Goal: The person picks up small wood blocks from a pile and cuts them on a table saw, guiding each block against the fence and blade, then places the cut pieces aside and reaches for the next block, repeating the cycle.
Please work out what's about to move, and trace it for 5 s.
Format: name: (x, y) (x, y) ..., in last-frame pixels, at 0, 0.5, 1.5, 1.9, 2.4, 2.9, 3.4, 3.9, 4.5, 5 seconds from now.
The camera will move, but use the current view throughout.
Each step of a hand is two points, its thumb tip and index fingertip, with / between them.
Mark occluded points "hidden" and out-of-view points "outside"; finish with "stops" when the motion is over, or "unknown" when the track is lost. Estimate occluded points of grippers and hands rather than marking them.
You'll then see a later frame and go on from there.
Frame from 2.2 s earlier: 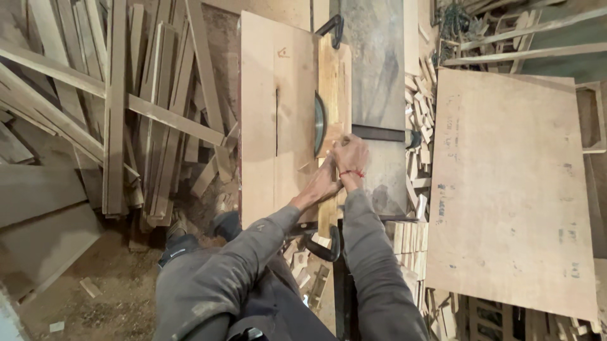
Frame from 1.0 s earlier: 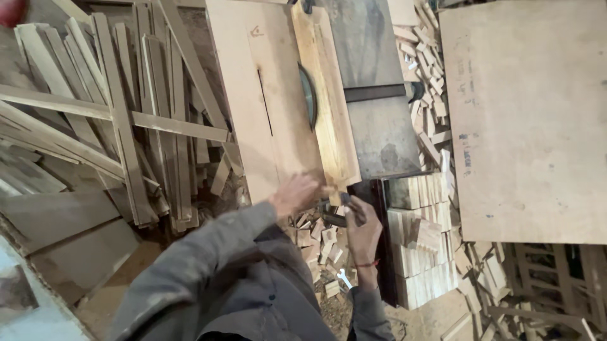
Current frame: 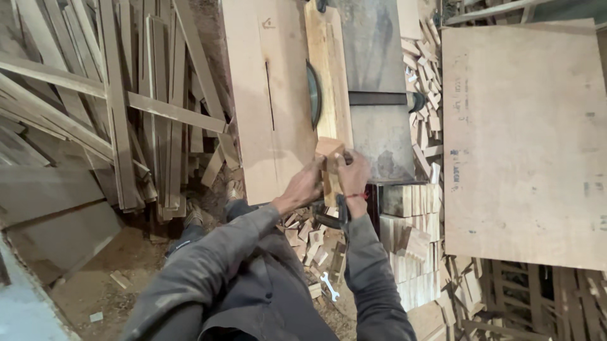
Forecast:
small reddish-brown wood block: (329, 152) (329, 144) (328, 122) (328, 115) (328, 111) (330, 100) (346, 157) (328, 204) (307, 229) hidden
left hand: (321, 182)/(322, 155) (332, 178)/(325, 144) (340, 165)/(329, 130) (346, 155)/(334, 121) (350, 145)/(339, 116) (341, 148)/(339, 125) (269, 172)/(270, 155) (300, 203)/(302, 196) (296, 230)/(298, 222) (274, 224)/(277, 216)
right hand: (337, 155)/(342, 153) (336, 148)/(344, 148) (334, 121)/(341, 119) (335, 115)/(342, 113) (335, 109)/(342, 106) (332, 95)/(340, 93) (360, 161)/(365, 159) (342, 212)/(339, 207) (313, 245)/(313, 235) (333, 275)/(335, 266)

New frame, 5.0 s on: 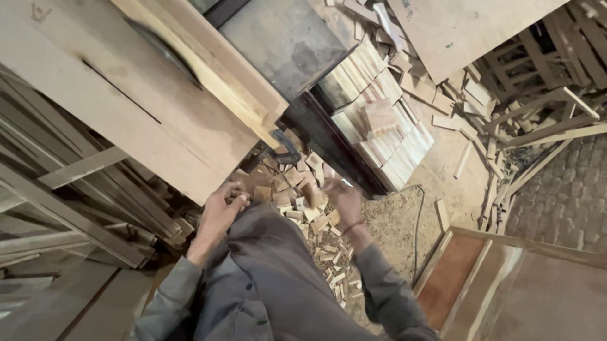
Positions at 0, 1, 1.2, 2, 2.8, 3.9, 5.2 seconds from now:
small wood block with pale edges: (380, 118) (283, 162) (265, 169) (248, 121) (242, 96) (214, 70) (197, 50)
left hand: (244, 197)/(242, 187) (253, 169)/(263, 159) (247, 175)/(253, 165) (259, 146)/(242, 127) (261, 128)/(250, 106) (243, 97)/(217, 75) (240, 79)/(211, 61)
right hand: (332, 193)/(328, 185) (303, 171)/(277, 154) (270, 203)/(271, 147) (252, 131)/(250, 122) (250, 99)/(257, 90) (222, 70)/(227, 60) (202, 46)/(206, 36)

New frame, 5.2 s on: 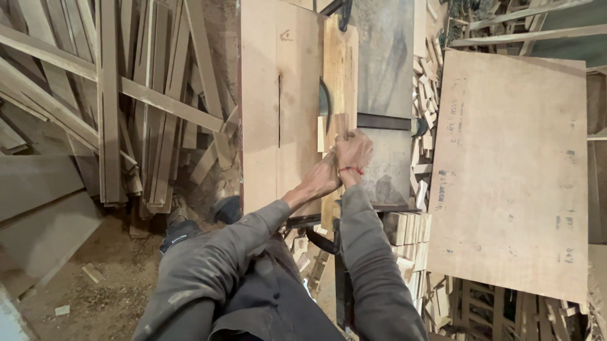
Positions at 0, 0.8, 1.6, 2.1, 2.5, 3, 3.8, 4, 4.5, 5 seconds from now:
small wood block with pale edges: (333, 132) (335, 113) (307, 212) (307, 220) (316, 214) (328, 176) (330, 157) (330, 155) (331, 147) (332, 139)
left hand: (345, 173)/(335, 145) (323, 199)/(321, 190) (293, 214)/(291, 207) (293, 220)/(294, 210) (300, 220)/(300, 219) (323, 205)/(323, 175) (332, 189)/(327, 156) (330, 197)/(327, 168) (335, 195)/(328, 163) (338, 187)/(332, 154)
right hand: (340, 134)/(347, 132) (336, 114)/(344, 110) (328, 236)/(336, 216) (340, 249)/(348, 239) (321, 227)/(322, 219) (336, 184)/(341, 183) (340, 162)/(344, 163) (339, 158)/(344, 160) (338, 149)/(344, 151) (340, 140)/(345, 141)

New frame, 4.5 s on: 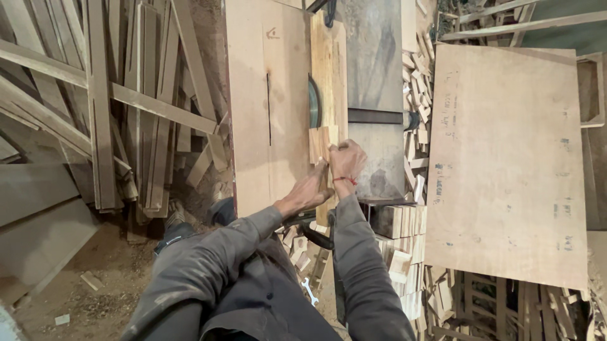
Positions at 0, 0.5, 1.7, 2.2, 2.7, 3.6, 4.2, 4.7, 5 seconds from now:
small wood block with pale edges: (323, 143) (325, 135) (327, 111) (349, 131) (290, 180) (315, 196) (325, 165) (325, 153) (325, 147)
left hand: (330, 191)/(322, 159) (333, 183)/(326, 150) (338, 170)/(336, 151) (281, 195)/(284, 176) (278, 189)/(280, 180) (289, 197)/(285, 181) (323, 199)/(320, 173) (330, 194)/(322, 163) (337, 185)/(325, 153)
right hand: (331, 145)/(337, 147) (333, 136)/(338, 136) (332, 110)/(338, 112) (359, 136)/(364, 134) (334, 239)/(340, 220) (327, 202)/(335, 197) (332, 170)/(338, 168) (331, 158)/(339, 159) (331, 150)/(339, 151)

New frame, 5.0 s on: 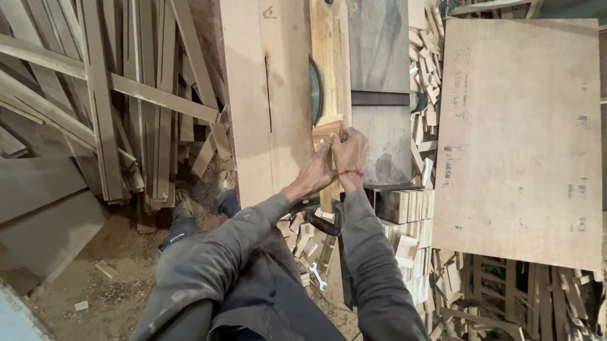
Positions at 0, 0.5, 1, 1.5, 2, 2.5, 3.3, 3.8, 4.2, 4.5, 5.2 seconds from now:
small wood block with pale edges: (328, 132) (327, 127) (328, 121) (328, 118) (330, 110) (331, 102) (299, 143) (312, 202) (315, 188) (326, 159) (327, 147)
left hand: (341, 170)/(328, 138) (346, 167)/(339, 136) (346, 161)/(342, 132) (347, 159)/(341, 128) (345, 156)/(336, 120) (352, 149)/(344, 121) (289, 161)/(296, 144) (304, 204)/(303, 196) (292, 198)/(287, 187) (319, 185)/(321, 159) (325, 182)/(324, 152)
right hand: (334, 134)/(343, 135) (335, 126)/(342, 125) (334, 120)/(342, 118) (334, 117)/(342, 118) (334, 110)/(341, 109) (331, 97)/(341, 96) (331, 217)/(336, 205) (338, 230)/(344, 219) (327, 193)/(328, 186) (334, 161)/(340, 157) (334, 152)/(342, 153)

